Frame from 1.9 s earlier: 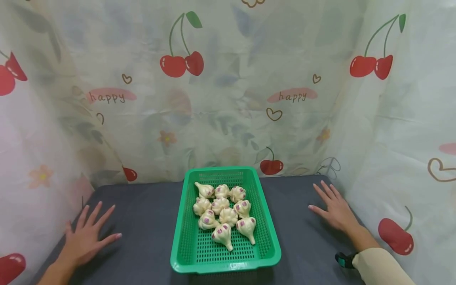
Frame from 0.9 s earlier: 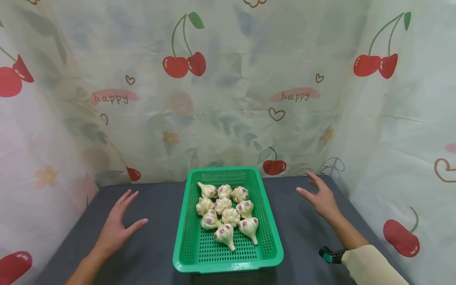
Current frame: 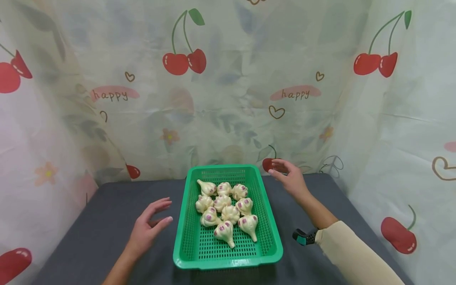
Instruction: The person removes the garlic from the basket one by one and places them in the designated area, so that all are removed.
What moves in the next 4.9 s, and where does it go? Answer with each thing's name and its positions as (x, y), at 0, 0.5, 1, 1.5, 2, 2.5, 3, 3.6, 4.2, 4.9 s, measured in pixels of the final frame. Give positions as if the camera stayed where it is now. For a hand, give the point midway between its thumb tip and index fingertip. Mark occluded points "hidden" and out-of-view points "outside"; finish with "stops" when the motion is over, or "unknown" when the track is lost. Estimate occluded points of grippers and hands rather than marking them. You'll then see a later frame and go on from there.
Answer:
white garlic bulb: (222, 203) (222, 203) (222, 203) (222, 203) (220, 207) (221, 206) (224, 198) (233, 177) (249, 162) (269, 167)
left hand: (173, 207) (181, 207) (188, 207) (190, 211) stops
right hand: (270, 166) (248, 165) (231, 176) (222, 187) (217, 202) (218, 201) (220, 193) (231, 174) (246, 160) (267, 165)

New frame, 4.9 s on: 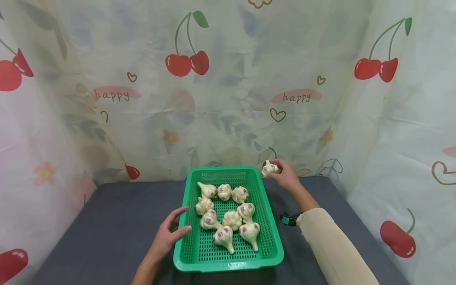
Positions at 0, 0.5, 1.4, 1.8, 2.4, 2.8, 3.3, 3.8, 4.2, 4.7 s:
white garlic bulb: (270, 169) (275, 182) (275, 189) stops
right hand: (268, 167) (272, 180) (274, 185) (278, 183) (277, 172) (274, 163) (264, 154) (250, 159) (240, 170) (234, 181)

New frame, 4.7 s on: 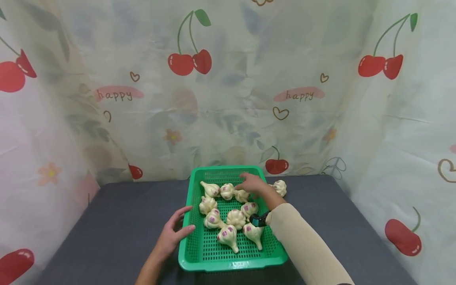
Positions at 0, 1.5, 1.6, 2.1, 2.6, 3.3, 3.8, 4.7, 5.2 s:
white garlic bulb: (242, 195) (236, 197) (236, 196) (237, 191) (248, 184) (268, 176) (283, 181) (297, 195) (296, 189)
right hand: (237, 180) (231, 192) (231, 192) (233, 187) (245, 180) (265, 171) (279, 176) (294, 190) (295, 186)

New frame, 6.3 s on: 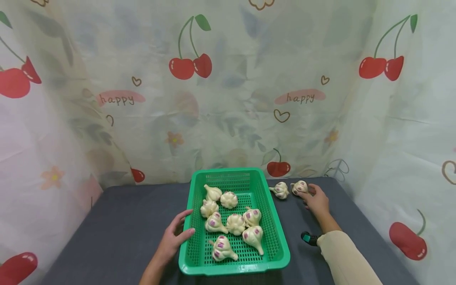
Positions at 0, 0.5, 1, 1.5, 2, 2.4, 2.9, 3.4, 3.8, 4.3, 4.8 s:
white garlic bulb: (229, 200) (229, 200) (229, 200) (229, 200) (229, 200) (229, 200) (229, 200) (228, 206) (228, 208) (229, 200) (233, 185)
right hand: (301, 186) (298, 174) (280, 163) (256, 161) (241, 167) (232, 176) (223, 189) (223, 201) (226, 206) (228, 197) (232, 182)

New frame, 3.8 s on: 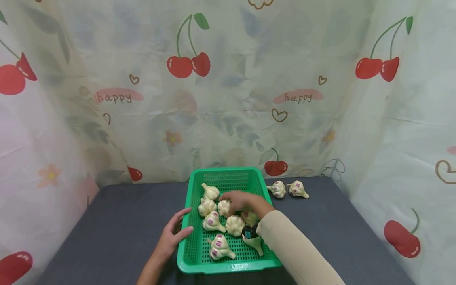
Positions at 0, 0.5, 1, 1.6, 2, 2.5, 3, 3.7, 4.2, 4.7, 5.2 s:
white garlic bulb: (226, 207) (227, 199) (231, 184) (252, 165) (266, 163) (275, 173) (280, 186) (282, 200) stops
right hand: (224, 205) (226, 196) (230, 181) (250, 163) (262, 161) (273, 170) (277, 182) (279, 195) (279, 195) (282, 181) (270, 167)

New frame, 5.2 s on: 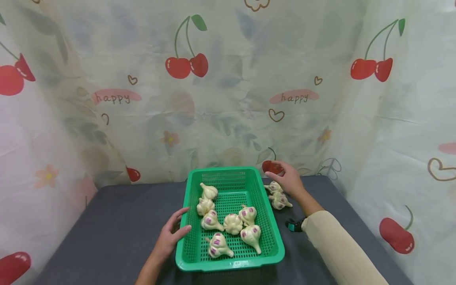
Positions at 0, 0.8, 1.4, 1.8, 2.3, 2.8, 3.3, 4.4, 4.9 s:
white garlic bulb: (233, 224) (233, 224) (233, 224) (233, 224) (233, 224) (232, 222) (231, 212) (252, 178) (274, 178)
right hand: (267, 167) (239, 172) (226, 193) (225, 205) (227, 213) (228, 217) (228, 207) (252, 173) (273, 173)

